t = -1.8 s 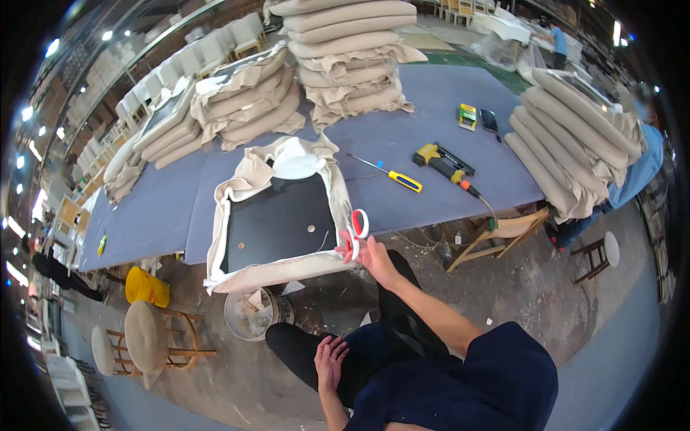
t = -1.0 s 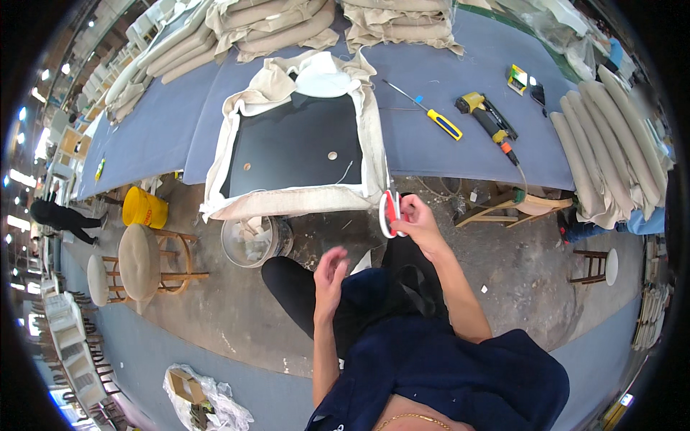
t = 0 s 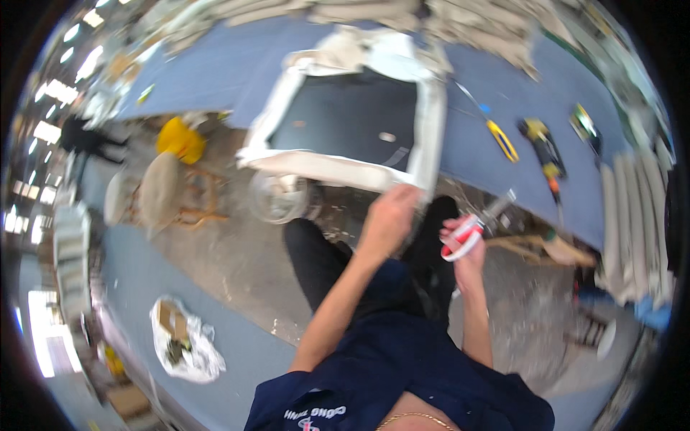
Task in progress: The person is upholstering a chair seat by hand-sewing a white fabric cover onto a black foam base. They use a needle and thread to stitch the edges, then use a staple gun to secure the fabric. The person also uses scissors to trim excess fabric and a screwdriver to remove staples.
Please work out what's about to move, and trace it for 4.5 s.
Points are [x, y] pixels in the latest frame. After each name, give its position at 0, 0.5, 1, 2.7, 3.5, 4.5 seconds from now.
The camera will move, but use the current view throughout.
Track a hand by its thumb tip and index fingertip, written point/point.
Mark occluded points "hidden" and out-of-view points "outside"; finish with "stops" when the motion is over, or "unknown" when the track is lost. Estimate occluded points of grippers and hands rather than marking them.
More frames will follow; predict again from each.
red and white scissors: [474, 226] [463, 232] [434, 240] [444, 194] [471, 237] [485, 134]
left hand: [413, 205]/[419, 195] [414, 188]/[419, 183] [414, 184]/[416, 181] [410, 184]/[409, 189] [302, 243]/[285, 239] [417, 202]/[417, 189]
right hand: [452, 232]/[458, 221] [470, 226]/[447, 248] [443, 229]/[418, 260] [450, 174]/[443, 205] [472, 229]/[460, 246] [480, 131]/[473, 141]

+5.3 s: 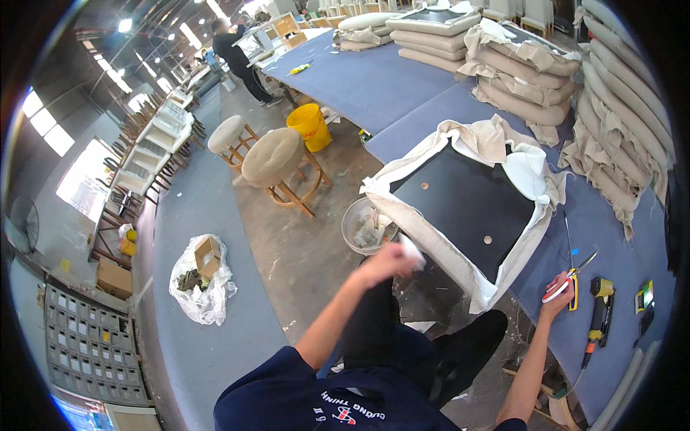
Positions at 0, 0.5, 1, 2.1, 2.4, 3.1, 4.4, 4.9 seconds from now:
chair seat with black base and beige fabric cover: [466, 207] [468, 205] [484, 200] [495, 245] [492, 240] [484, 204] [495, 208] [495, 208]
red and white scissors: [567, 280] [571, 258] stops
left hand: [411, 263]/[413, 263] [402, 193]/[385, 173] [405, 197]/[395, 197] [363, 350]/[363, 341] [365, 348]/[367, 339] [364, 302]/[364, 301] [536, 288]/[545, 285] [530, 290]/[532, 283]
right hand: [562, 271]/[555, 281] [572, 260]/[583, 254] [545, 258]/[555, 246] [542, 309]/[565, 300] [541, 302]/[559, 292] [549, 272]/[546, 273] [528, 292]/[535, 287] [528, 293]/[532, 289]

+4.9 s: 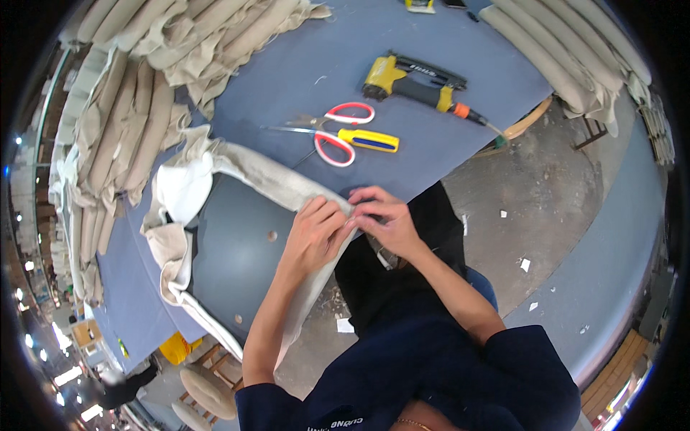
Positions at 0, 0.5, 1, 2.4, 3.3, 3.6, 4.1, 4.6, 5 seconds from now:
yellow and black staple gun: [414, 84] [414, 84] [414, 84] [414, 84] [414, 84] [414, 84] [408, 78] [449, 109] [412, 197]
left hand: [352, 225]/[344, 223] [352, 221]/[342, 219] [352, 218]/[345, 218] [345, 209]/[334, 210] [343, 195]/[329, 202] [347, 190]/[335, 193] [351, 186]/[343, 184] [346, 181]/[343, 173] [344, 180]/[343, 169]
right hand: [356, 222]/[353, 214] [351, 227]/[345, 202] [354, 222]/[347, 211] [349, 212]/[344, 201] [346, 210]/[344, 193] [351, 201]/[350, 189] [432, 99]/[425, 75] [440, 106]/[440, 92] [412, 213]/[408, 193]

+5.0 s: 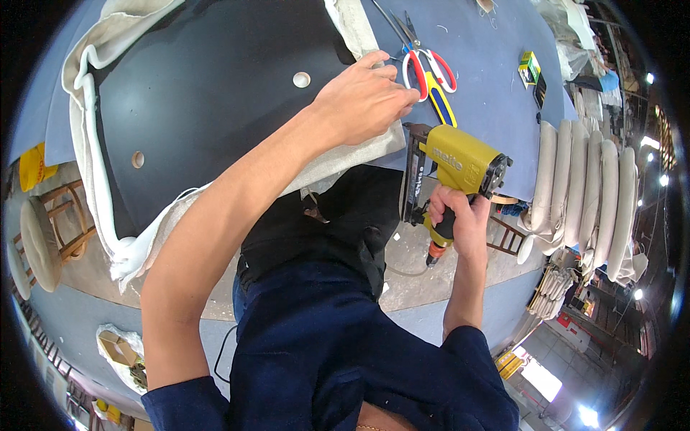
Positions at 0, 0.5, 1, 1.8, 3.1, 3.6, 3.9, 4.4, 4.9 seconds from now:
yellow and black staple gun: [451, 178] [444, 170] [486, 147] [500, 151] stops
yellow-handled screwdriver: [431, 81] [431, 81] [431, 81] [445, 145] [464, 160] [498, 170] [490, 156] [512, 213] [548, 225]
left hand: [403, 107]/[407, 99] [399, 100]/[401, 92] [415, 98]/[418, 85] [401, 63]/[398, 54] [392, 60]/[391, 53] [391, 59]/[388, 54] [395, 59]/[391, 53] stops
right hand: [442, 190]/[448, 172] [425, 171]/[428, 172] [481, 136]/[487, 127] [463, 164]/[445, 155] [480, 163]/[487, 153] [502, 174]/[501, 158] [496, 161]/[487, 149] [497, 191]/[500, 182] [513, 195]/[520, 184]

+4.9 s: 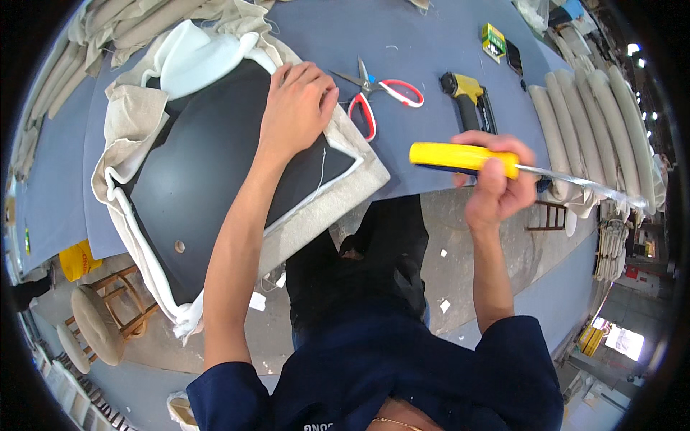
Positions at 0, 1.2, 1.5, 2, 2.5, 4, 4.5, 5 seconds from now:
chair seat with black base and beige fabric cover: [221, 170] [221, 170] [230, 162] [229, 165] [213, 171] [209, 189] stops
yellow-handled screwdriver: [511, 166] [450, 139] [446, 137] [439, 142] [447, 136] [424, 272] [457, 264] [471, 264]
left hand: [332, 97]/[327, 93] [251, 144]/[244, 116] [172, 250]/[153, 244] [229, 284]/[229, 277] [338, 200]/[359, 184] [346, 178]/[346, 172] [351, 180]/[348, 174] [356, 184]/[354, 176]
right hand: [464, 158]/[467, 145] [441, 136]/[440, 129] [441, 134]/[438, 130] [442, 135]/[435, 132] [440, 133]/[442, 121] [428, 291]/[436, 270] [460, 285]/[464, 267] [479, 285]/[477, 261]

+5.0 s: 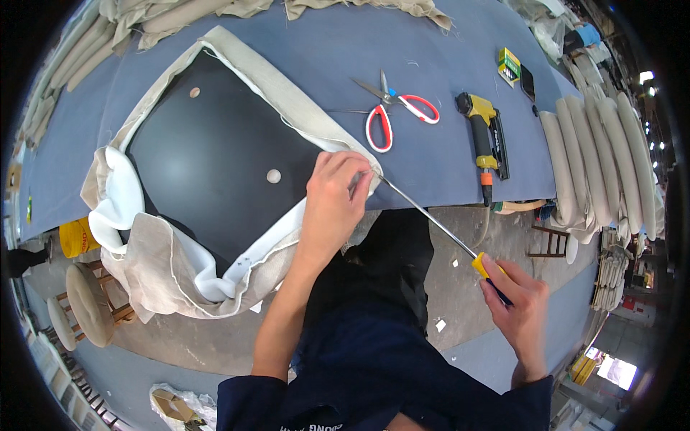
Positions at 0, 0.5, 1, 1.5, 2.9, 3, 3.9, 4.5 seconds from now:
yellow-handled screwdriver: [478, 260] [491, 209] [503, 190] [445, 219] [439, 216] [441, 220] [435, 247] [422, 245]
left hand: [367, 177]/[366, 168] [177, 109]/[166, 89] [171, 87]/[161, 104] [169, 88]/[161, 105] [192, 88]/[167, 90] [239, 94]/[213, 73] [366, 180]/[363, 175] [367, 177]/[362, 172]
right hand: [484, 284]/[484, 258] [525, 235]/[500, 203] [525, 210]/[505, 185] [454, 241]/[451, 221] [440, 230]/[436, 226] [441, 232]/[439, 223] [436, 253]/[437, 243] [423, 253]/[423, 244]

